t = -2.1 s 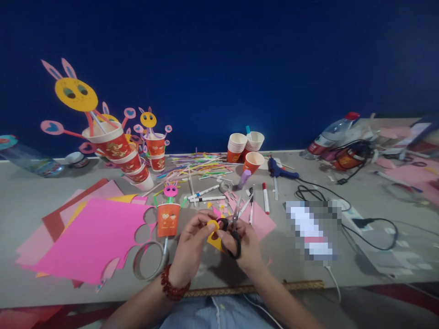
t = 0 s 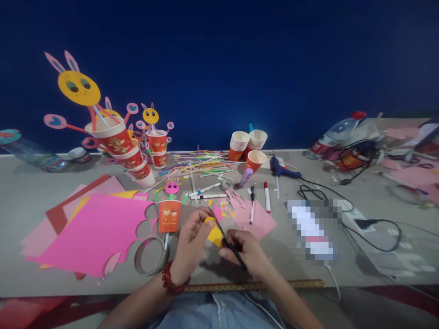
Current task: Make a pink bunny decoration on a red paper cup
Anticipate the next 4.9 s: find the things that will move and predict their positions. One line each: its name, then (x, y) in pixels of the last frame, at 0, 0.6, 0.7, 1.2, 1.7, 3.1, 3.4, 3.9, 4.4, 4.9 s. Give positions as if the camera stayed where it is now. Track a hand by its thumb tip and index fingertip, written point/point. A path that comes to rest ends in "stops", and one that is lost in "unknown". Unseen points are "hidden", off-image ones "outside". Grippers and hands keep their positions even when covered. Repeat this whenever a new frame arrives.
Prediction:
black-handled scissors: (228, 241) (228, 239) (232, 236) (261, 232) (274, 231) (272, 233) (272, 237) stops
yellow paper scrap: (215, 236) (215, 235) (216, 236) (216, 237) (214, 236) (204, 213) stops
small yellow paper circle: hidden hidden (211, 220) (208, 218) hidden (217, 236) (222, 238) (216, 237) (210, 235) (210, 235)
left hand: (215, 219)/(214, 224) (214, 219)/(214, 223) (213, 218)/(213, 222) (208, 215)/(209, 219) (207, 232)/(209, 234) (215, 232)/(216, 240) (222, 235)/(223, 240) (212, 229)/(213, 233) (205, 227)/(208, 230) (208, 245)/(216, 234)
right hand: (217, 253)/(235, 249) (217, 249)/(237, 249) (221, 244)/(237, 246) (254, 231)/(262, 238) (271, 234)/(284, 242) (272, 238)/(278, 238) (232, 239)/(229, 236) (230, 228)/(225, 231) (266, 199)/(270, 195) (267, 198)/(269, 194)

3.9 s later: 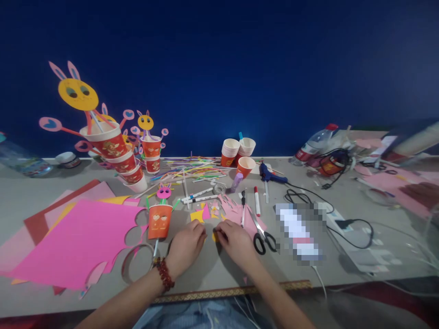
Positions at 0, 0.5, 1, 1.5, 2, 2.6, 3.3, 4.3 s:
white marker with blue tip: (200, 193) (200, 193) (200, 193) (200, 193) (200, 193) (200, 193) (212, 201) (313, 238)
left hand: (204, 233)/(204, 237) (196, 230)/(199, 233) (199, 249)/(207, 238) (206, 254)/(211, 239) (209, 263)/(213, 236) (198, 251)/(205, 246) (191, 244)/(192, 226) (189, 270)/(179, 279)
right hand: (221, 232)/(217, 235) (255, 202)/(259, 198) (256, 202)/(258, 197) (256, 202)/(257, 198) (236, 210)/(233, 211) (209, 200)/(207, 201) (212, 198)/(211, 199) (292, 224)/(281, 232)

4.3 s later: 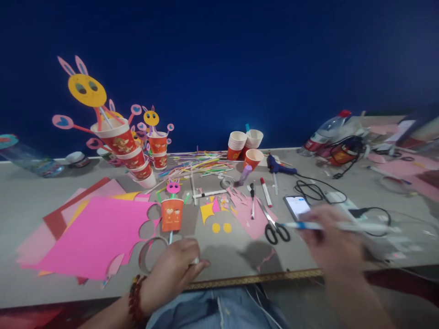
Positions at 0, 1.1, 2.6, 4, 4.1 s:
white marker with blue tip: (329, 227) (234, 222) stops
left hand: (205, 262)/(195, 270) (216, 253)/(216, 235) stops
right hand: (308, 213)/(295, 222) (221, 223)/(223, 227) stops

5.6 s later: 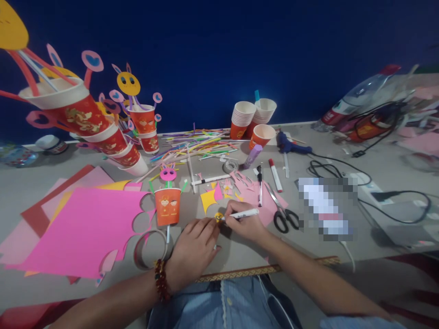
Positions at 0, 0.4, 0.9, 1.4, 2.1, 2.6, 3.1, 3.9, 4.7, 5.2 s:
white marker with blue tip: (241, 214) (243, 214) (242, 215) (242, 214) (241, 215) (241, 215) (242, 214) (259, 202) (257, 213) (256, 213)
left hand: (221, 246)/(220, 225) (221, 245)/(220, 225) (221, 246)/(220, 225) (220, 245)/(219, 225) (221, 245)/(220, 225) (221, 246)/(220, 227) (221, 246)/(220, 225) (221, 245)/(221, 225) (235, 255)/(235, 229) (236, 254)/(235, 229)
right hand: (228, 217)/(230, 222) (229, 215)/(231, 220) (228, 216)/(230, 221) (228, 216)/(230, 221) (227, 215)/(228, 220) (227, 217)/(229, 221) (228, 215)/(230, 220) (241, 202)/(242, 203) (241, 214)/(242, 220) (241, 215)/(242, 220)

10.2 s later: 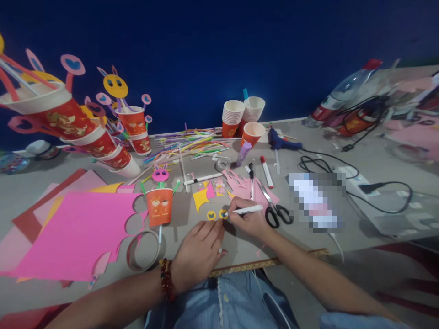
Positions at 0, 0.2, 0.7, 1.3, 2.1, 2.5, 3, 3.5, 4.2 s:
white marker with blue tip: (245, 210) (244, 210) (247, 209) (257, 211) (247, 240) (241, 242) (245, 254) (262, 258) (202, 160)
left hand: (227, 250)/(225, 228) (227, 251)/(225, 228) (227, 250)/(225, 227) (224, 246)/(225, 229) (214, 241)/(213, 243) (221, 258)/(213, 254) (227, 272)/(215, 255) (233, 282)/(224, 257) (195, 163)/(193, 157)
right hand: (232, 213)/(233, 218) (232, 214)/(234, 219) (233, 210)/(235, 216) (238, 205)/(236, 203) (225, 241)/(223, 244) (229, 235)/(237, 256) (229, 237)/(233, 260) (244, 241)/(227, 258) (257, 213)/(264, 228)

